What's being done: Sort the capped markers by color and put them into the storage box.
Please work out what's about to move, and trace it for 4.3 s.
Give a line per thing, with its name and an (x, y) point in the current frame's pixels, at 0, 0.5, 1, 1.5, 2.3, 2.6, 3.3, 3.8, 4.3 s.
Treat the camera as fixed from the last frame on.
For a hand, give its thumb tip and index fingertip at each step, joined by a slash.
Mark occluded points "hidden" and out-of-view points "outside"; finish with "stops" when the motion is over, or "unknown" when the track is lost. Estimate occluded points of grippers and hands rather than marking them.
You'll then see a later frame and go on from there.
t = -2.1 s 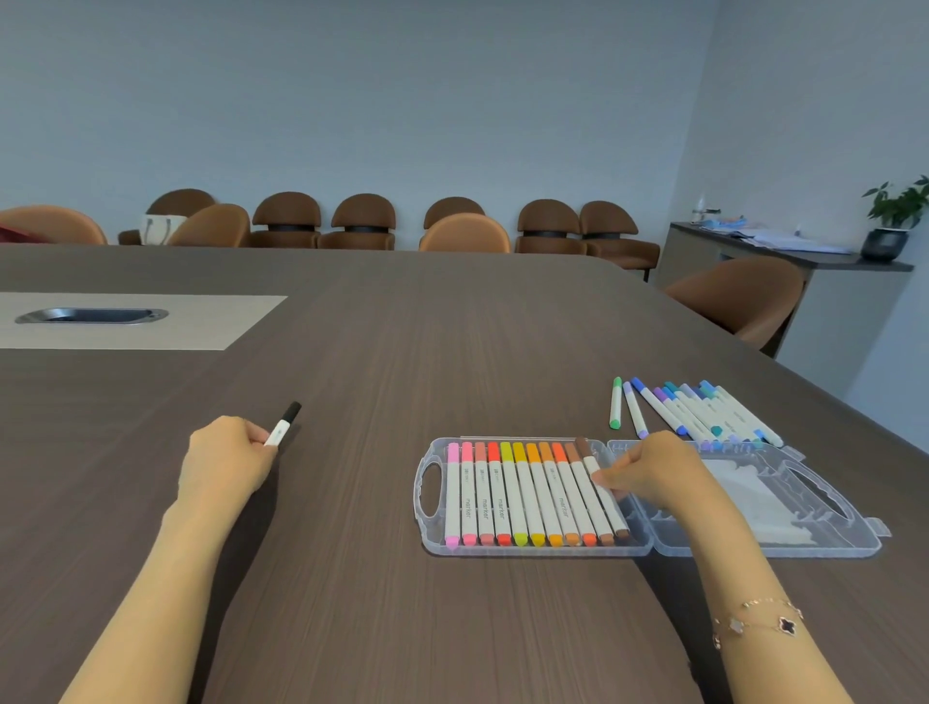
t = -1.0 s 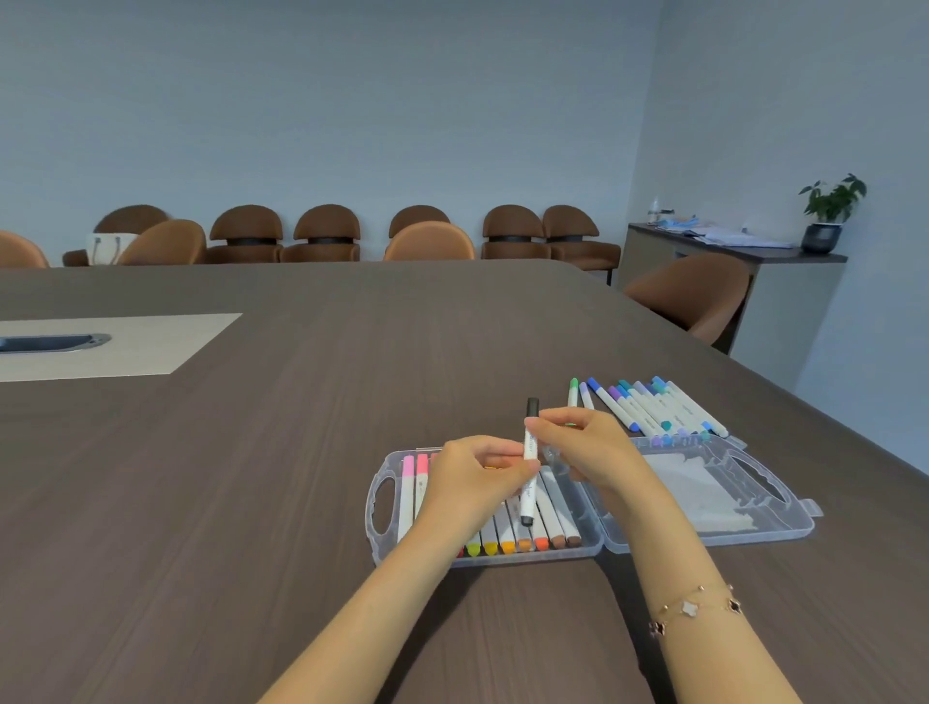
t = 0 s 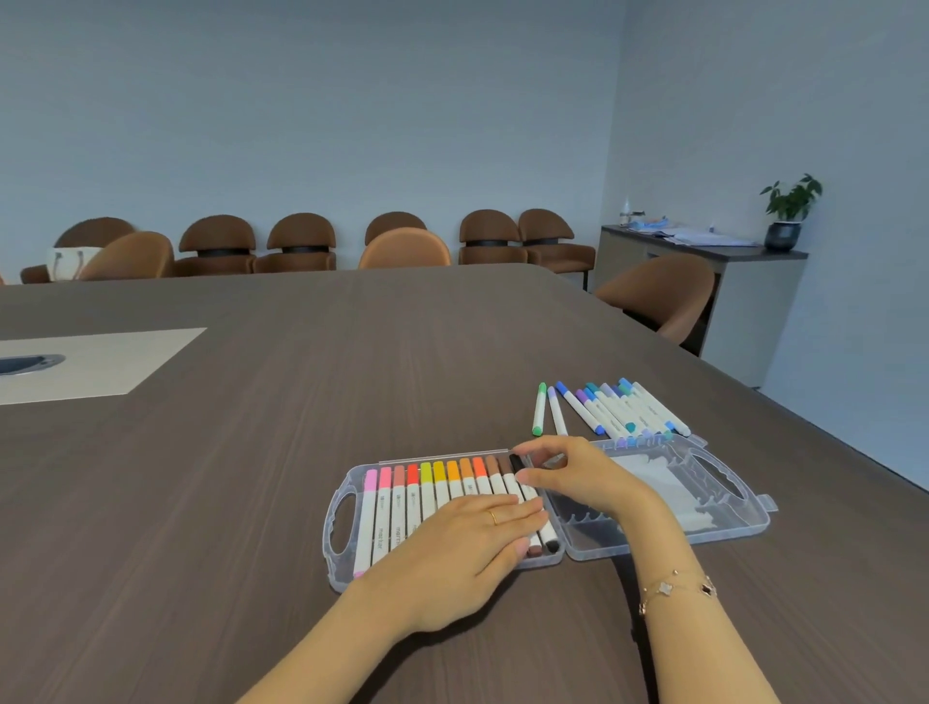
black-capped marker: (533, 501) (519, 506) (494, 514) stops
green-capped marker: (539, 408) (539, 408) (539, 408) (539, 408) (533, 406) (532, 409) (521, 493) (528, 507) (514, 502)
left hand: (532, 530)/(555, 499) (517, 530)/(544, 510) (495, 518)/(517, 532) (487, 442)/(482, 465) (426, 416)/(431, 429) (426, 409)/(435, 408) (520, 427)/(509, 429) (537, 452)/(522, 445) (524, 436)/(513, 435)
right hand: (515, 468)/(507, 447) (500, 473)/(495, 449) (478, 470)/(475, 452) (502, 440)/(492, 441) (533, 396)/(547, 398) (525, 403)/(539, 406) (572, 393)/(573, 425) (642, 399)/(643, 401) (645, 403)/(655, 405)

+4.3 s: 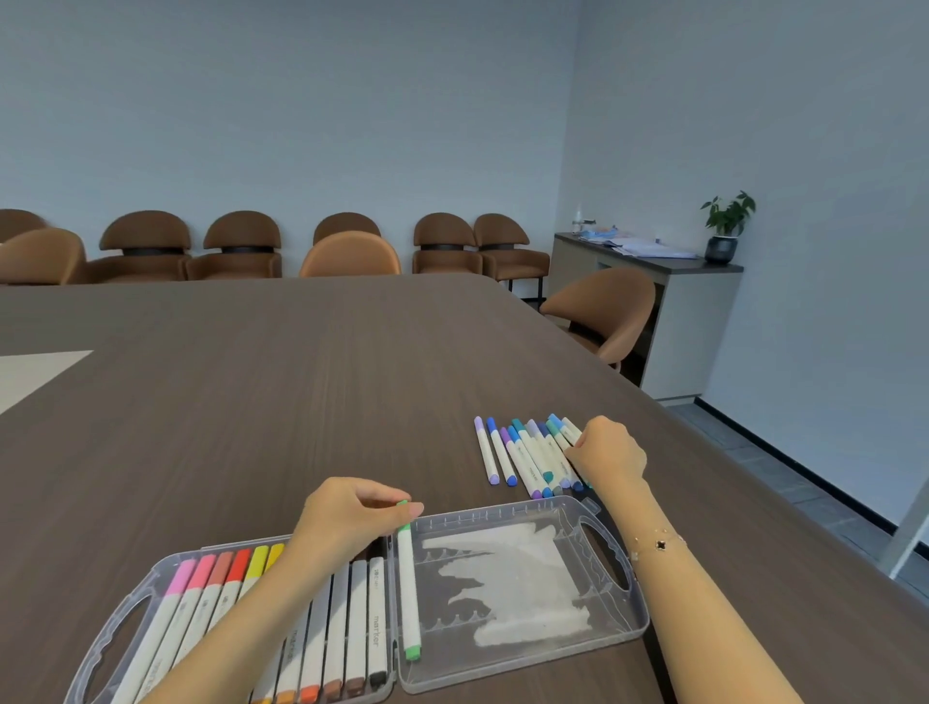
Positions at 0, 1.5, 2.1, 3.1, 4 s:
mint-teal-capped marker: hidden (547, 434) (433, 588) (427, 596) (426, 599)
left hand: (425, 501)/(414, 499) (426, 573)/(435, 519) (399, 496)/(410, 490) (446, 553)/(434, 514) (437, 539)/(429, 514)
right hand: (572, 444)/(583, 446) (538, 424)/(554, 439) (435, 594)/(435, 605) (519, 445)/(535, 465) (533, 447)/(551, 453)

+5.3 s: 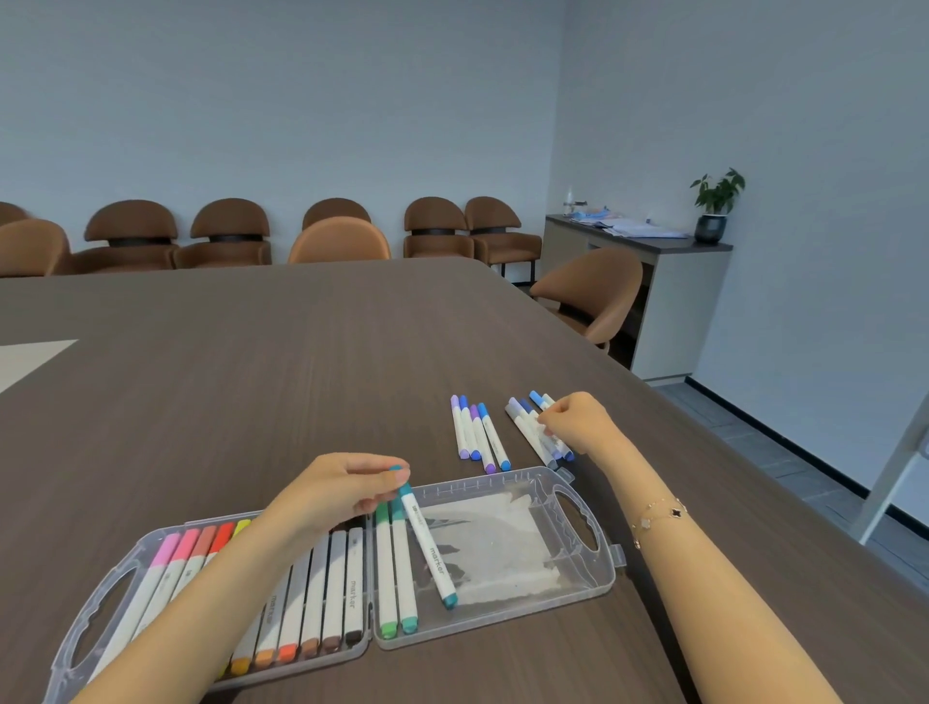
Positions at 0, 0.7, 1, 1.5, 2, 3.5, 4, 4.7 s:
dark-teal-capped marker: (425, 538) (420, 561) stops
light-blue-capped marker: (541, 406) (541, 406) (541, 406) (550, 413) (546, 398) (437, 555) stops
blue-capped marker: (493, 435) (493, 435) (493, 435) (493, 435) (493, 435) (493, 435) (492, 430) (489, 414)
left hand: (409, 473)/(413, 467) (424, 498)/(427, 474) (432, 542)/(434, 487) (431, 542)/(435, 491) (431, 542)/(436, 496) (446, 501)/(440, 478) (446, 510)/(439, 485) (453, 532)/(443, 480)
right hand: (543, 415)/(545, 427) (555, 413)/(552, 425) (564, 418)/(561, 418) (557, 421)/(566, 428) (547, 411)/(556, 425) (512, 414)/(509, 426) (495, 435)/(501, 444) (486, 430)/(502, 439)

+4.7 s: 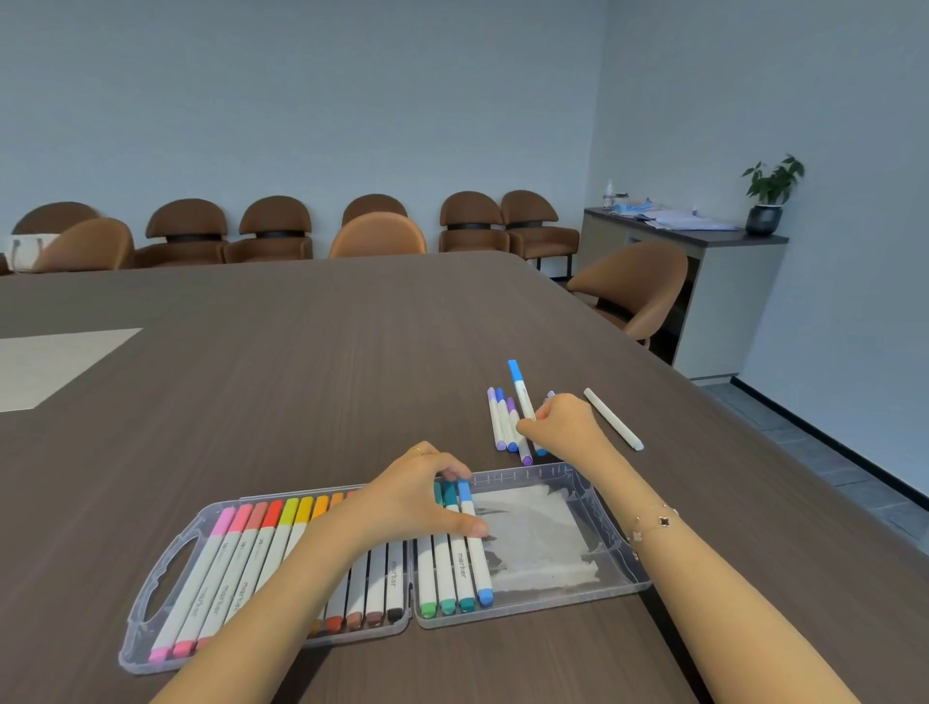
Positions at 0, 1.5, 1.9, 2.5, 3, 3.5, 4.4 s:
blue-capped marker: (527, 406) (490, 541) stops
royal-blue-capped marker: (505, 420) (505, 420) (505, 419) (513, 409) (519, 407) (522, 425) (505, 533)
left hand: (490, 520)/(480, 469) (490, 484)/(486, 475) (495, 486)/(494, 475) (505, 504)/(496, 462) (506, 519)/(497, 473) (460, 432)/(463, 417) (499, 473)/(502, 470)
right hand: (523, 422)/(540, 432) (504, 419)/(519, 439) (504, 432)/(511, 425) (515, 426)/(520, 412) (513, 416)/(521, 415) (521, 427)/(515, 443) (583, 415)/(579, 422)

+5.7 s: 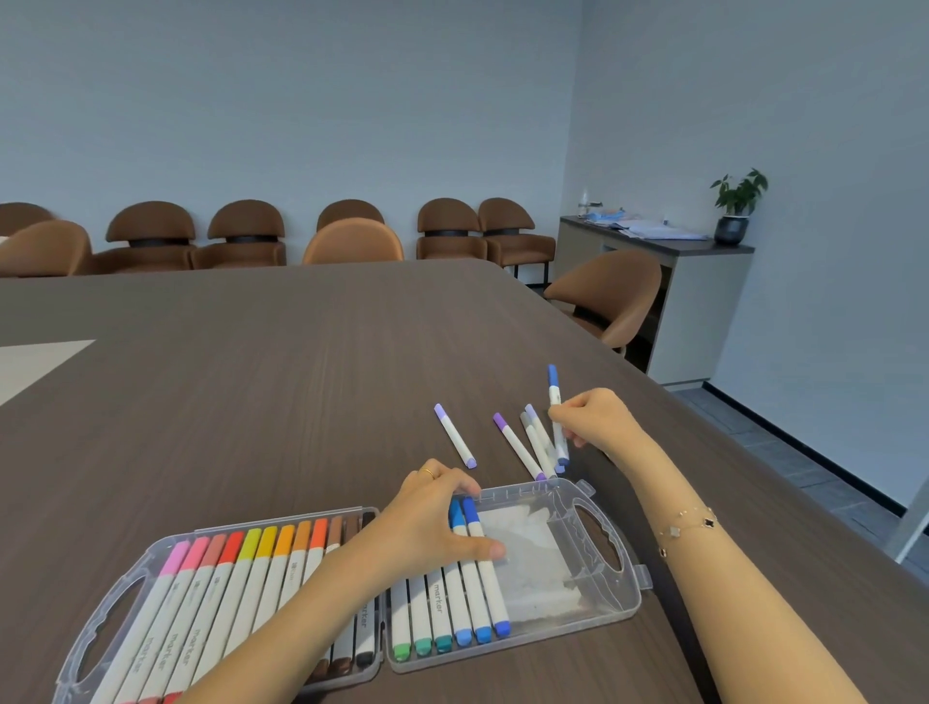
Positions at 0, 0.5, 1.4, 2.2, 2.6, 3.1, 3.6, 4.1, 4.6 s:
navy-capped marker: (557, 417) (517, 471) (502, 555) (505, 565) stops
pale periwinkle-capped marker: (544, 438) (544, 438) (544, 438) (544, 438) (550, 443) (510, 467) (514, 527) (527, 545) (530, 557)
lavender-capped marker: (456, 435) (456, 435) (456, 435) (456, 435) (456, 435) (456, 435) (456, 435) (481, 426) (542, 422)
left hand: (505, 540)/(488, 487) (475, 418)/(481, 410) (502, 487)/(495, 465) (516, 551)/(508, 484) (511, 549)/(504, 489) (472, 425)/(479, 422) (506, 461)/(507, 456) (510, 482)/(508, 475) (516, 491)/(518, 485)
right hand: (550, 408)/(554, 425) (510, 459)/(501, 475) (549, 426)/(542, 429) (552, 429)/(545, 435) (552, 444)/(559, 452) (508, 466)/(499, 481) (488, 431)/(474, 429) (480, 452)/(480, 437) (540, 435)/(535, 445)

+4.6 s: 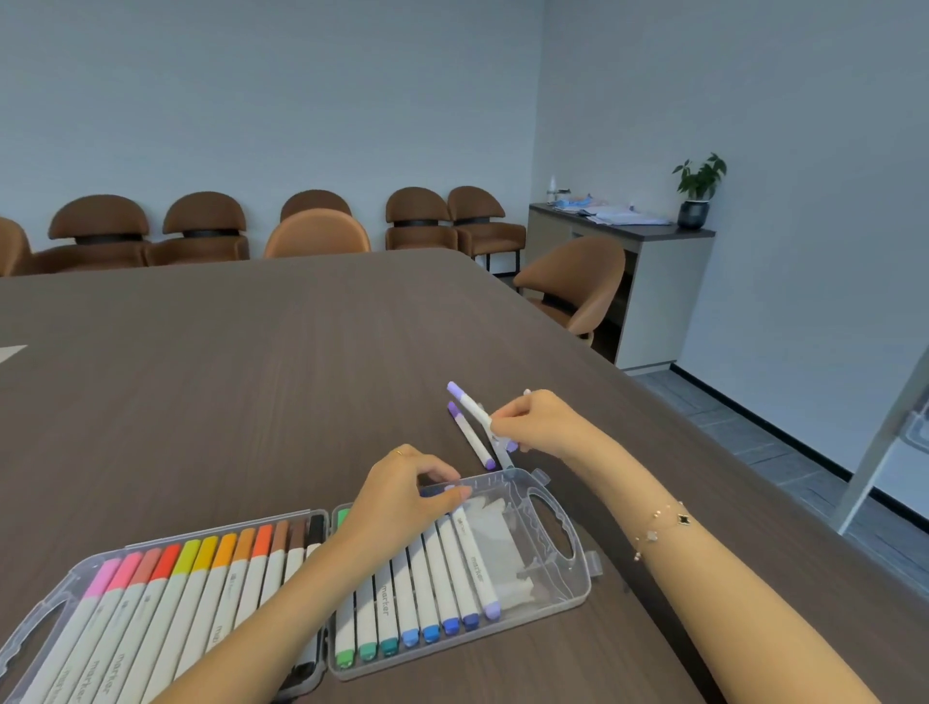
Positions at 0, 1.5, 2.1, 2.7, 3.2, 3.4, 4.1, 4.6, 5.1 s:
lavender-capped marker: (480, 415) (491, 501) (490, 550) stops
purple-capped marker: (470, 435) (470, 435) (470, 435) (476, 434) (521, 470) (517, 493) (517, 543) (524, 558) (519, 559)
white-capped marker: (527, 392) (527, 392) (527, 392) (527, 392) (527, 392) (527, 392) (527, 392) (560, 426) (554, 424)
left hand: (470, 484)/(472, 478) (475, 453)/(472, 430) (487, 491)/(484, 476) (506, 529)/(482, 473) (436, 422)/(435, 411) (469, 435)/(466, 422) (494, 473)/(487, 457) (517, 511)/(494, 467) (516, 526)/(500, 472)
right hand: (495, 426)/(491, 437) (521, 461)/(502, 466) (472, 428)/(473, 426) (466, 445)/(479, 447) (506, 462)/(500, 482) (501, 481)/(487, 498) (560, 413)/(546, 407) (567, 424)/(553, 415) (564, 432)/(561, 415)

